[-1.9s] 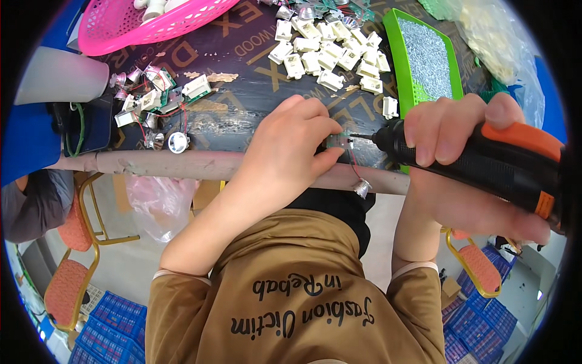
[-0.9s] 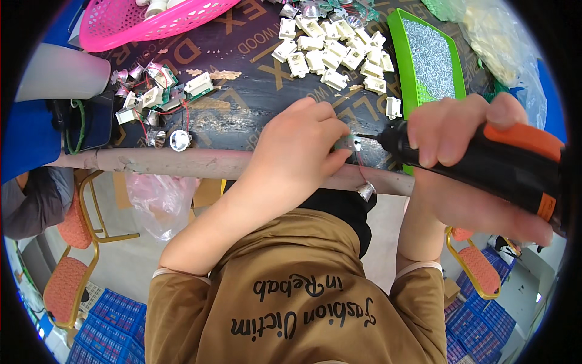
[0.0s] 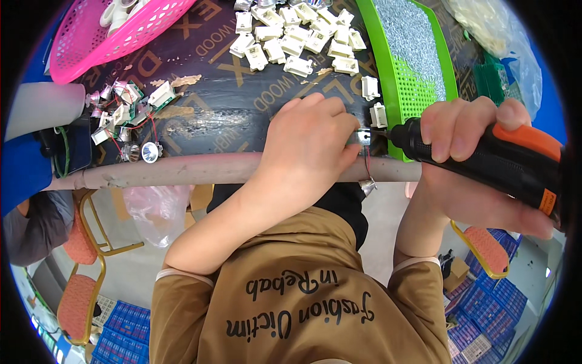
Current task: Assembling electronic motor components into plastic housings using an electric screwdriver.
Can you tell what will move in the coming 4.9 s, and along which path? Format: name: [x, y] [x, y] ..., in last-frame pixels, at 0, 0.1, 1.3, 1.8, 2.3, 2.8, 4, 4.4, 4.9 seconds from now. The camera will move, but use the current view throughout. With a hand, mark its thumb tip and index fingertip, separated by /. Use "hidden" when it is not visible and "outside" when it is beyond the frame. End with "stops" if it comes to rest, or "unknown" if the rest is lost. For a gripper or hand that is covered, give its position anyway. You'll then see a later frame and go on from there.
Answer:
black and orange electric screwdriver: [486, 157] [487, 156] [510, 118] [504, 118] [507, 138] [483, 191] [494, 204] [483, 188] [479, 183]
green circuit board with reflector on white housing: [357, 136] [362, 137] [353, 137] [352, 135] [353, 136] [359, 137] [365, 146] [364, 138] [365, 138]
right hand: [522, 273]/[511, 120] [523, 273]/[507, 116] [546, 191]/[519, 84] [540, 186]/[510, 86] [548, 219]/[539, 113] [510, 298]/[521, 170] [515, 312]/[536, 199] [512, 298]/[518, 159] [507, 306]/[513, 157]

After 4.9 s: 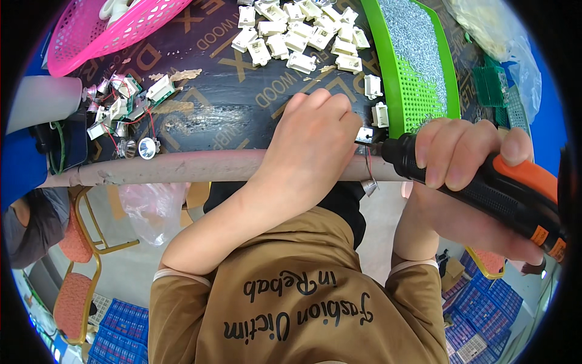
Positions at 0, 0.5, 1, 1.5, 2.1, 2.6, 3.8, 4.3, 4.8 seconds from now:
black and orange electric screwdriver: [479, 182] [475, 177] [471, 186] [513, 187] [513, 169] [509, 118] [509, 133] stops
green circuit board with reflector on white housing: [364, 136] [364, 135] [367, 135] [369, 138] [97, 97] hidden hidden hidden hidden
green circuit board with wired reflector: hidden hidden hidden hidden hidden hidden [378, 187] [388, 194] [347, 168]
white plastic housing: [380, 115] [380, 115] [380, 115] [380, 115] [380, 115] [380, 115] [380, 115] [360, 127] [319, 121]
left hand: [342, 146]/[355, 126] [343, 146]/[354, 126] [350, 144]/[348, 138] [351, 148]/[355, 130] [103, 102]/[90, 89] [286, 25]/[287, 18] [360, 190]/[377, 148] [340, 125]/[353, 116] [306, 130]/[315, 111]
right hand: [506, 307]/[515, 156] [501, 326]/[509, 140] [490, 329]/[490, 167] [533, 278]/[548, 179] [534, 227]/[531, 151] [526, 122]/[516, 100] [364, 202]/[388, 169] [383, 205]/[392, 180] [347, 177]/[354, 157]

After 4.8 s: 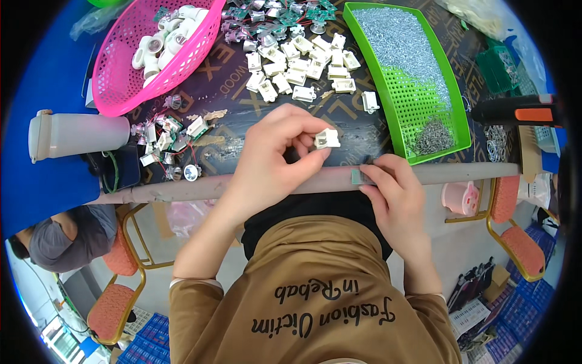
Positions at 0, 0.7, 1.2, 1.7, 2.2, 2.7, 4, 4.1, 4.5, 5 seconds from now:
black and orange electric screwdriver: [518, 111] [518, 111] [518, 111] [518, 111] [518, 111] [520, 109] [502, 90] [502, 90] [498, 87] [466, 137]
green circuit board with wired reflector: [362, 177] [348, 163] [328, 148] [326, 147] [330, 146] [329, 147] [328, 147] [328, 148] [327, 149] [335, 145]
left hand: [319, 149]/[323, 131] [315, 159]/[314, 137] [317, 158]/[313, 136] [315, 159]/[313, 137] [322, 158]/[320, 139] stops
right hand: [365, 186]/[367, 167] [357, 176]/[355, 155] [341, 155]/[333, 140] [340, 152]/[333, 140] [348, 153]/[346, 139] [511, 108]/[519, 79] [534, 112]/[485, 49] [533, 111]/[485, 49] [535, 103]/[490, 51] unknown

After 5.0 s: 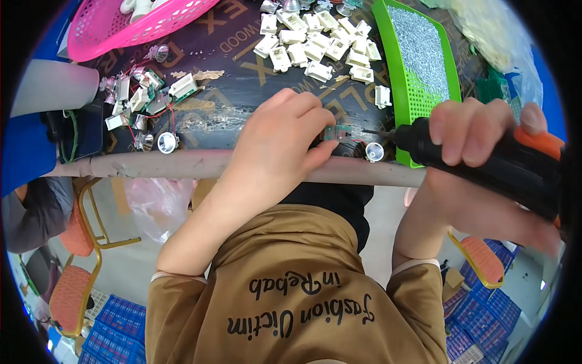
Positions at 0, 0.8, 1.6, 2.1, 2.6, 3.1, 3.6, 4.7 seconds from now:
black and orange electric screwdriver: [486, 159] [466, 140] [461, 128] [510, 161] [505, 176] [503, 177] [501, 166] [504, 117]
green circuit board with wired reflector: [337, 133] [337, 133] [336, 135] [339, 130] [346, 151] [342, 137] [345, 132] [336, 129]
left hand: [324, 144]/[329, 123] [328, 145]/[331, 123] [331, 143]/[323, 127] [325, 139]/[326, 119] [321, 144]/[338, 124] [331, 151]/[337, 127] [335, 149]/[343, 122] [327, 144]/[333, 116]
right hand: [527, 311]/[553, 140] [530, 267]/[488, 71] [526, 248]/[488, 80] [555, 221]/[547, 151] [539, 246]/[538, 171] [537, 245]/[536, 170] [541, 229]/[534, 153] [536, 180]/[507, 91]

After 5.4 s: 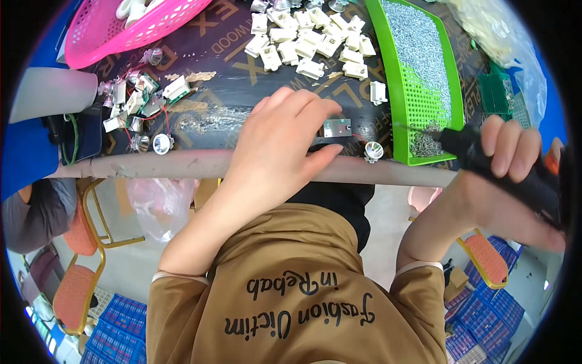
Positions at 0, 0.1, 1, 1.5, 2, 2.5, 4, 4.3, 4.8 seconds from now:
black and orange electric screwdriver: [503, 168] [491, 178] [464, 171] [467, 186] [452, 170] [446, 164] [517, 144] stops
green circuit board with wired reflector: [336, 128] [338, 128] [343, 133] [346, 134] [346, 133] [345, 133] [211, 102] [110, 104] hidden
white plastic housing: [310, 69] [310, 69] [310, 69] [310, 69] [310, 69] [310, 69] [310, 69] [310, 69] [316, 98]
left hand: [327, 144]/[333, 111] [329, 142]/[335, 113] [337, 147]/[341, 122] [339, 150]/[345, 122] [330, 138]/[330, 125] [329, 135]/[329, 126] [208, 121]/[197, 91] [111, 108]/[99, 97] [273, 26]/[275, 17]
right hand: [544, 271]/[551, 164] [535, 293]/[548, 168] [509, 319]/[523, 128] [505, 336]/[535, 139] [493, 331]/[511, 128] [493, 330]/[505, 110] [527, 145]/[523, 129] [504, 182]/[512, 190] [317, 94]/[309, 74]

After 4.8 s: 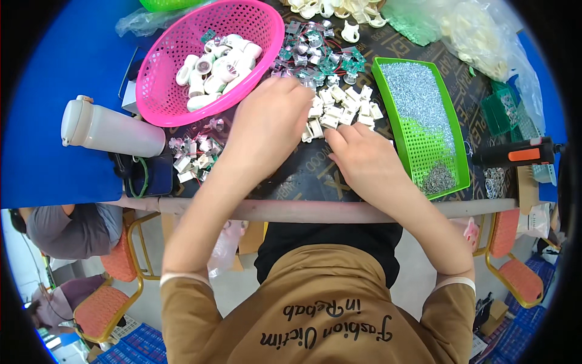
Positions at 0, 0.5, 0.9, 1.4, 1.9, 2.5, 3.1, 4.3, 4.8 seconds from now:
black and orange electric screwdriver: [514, 153] [514, 153] [514, 153] [514, 153] [514, 153] [514, 153] [514, 153] [514, 153] [490, 116]
white plastic housing: [341, 159] [346, 179] [350, 168] [356, 171] [351, 171] [346, 175] hidden hidden hidden
green circuit board with wired reflector: hidden [358, 62] [347, 40] [353, 204] [374, 180] [353, 175] stops
left hand: [305, 105]/[306, 97] [343, 60]/[352, 57] [330, 39]/[324, 23] [346, 206]/[347, 196] [345, 184]/[345, 162] [341, 184]/[340, 165] [343, 187]/[345, 167] stops
right hand: [343, 154]/[335, 139] [352, 189]/[343, 169] [354, 175]/[353, 154] [363, 210]/[367, 182] [376, 190]/[374, 171] [360, 183]/[357, 169] [362, 183]/[359, 171] [519, 145]/[525, 117] [524, 129]/[482, 80]

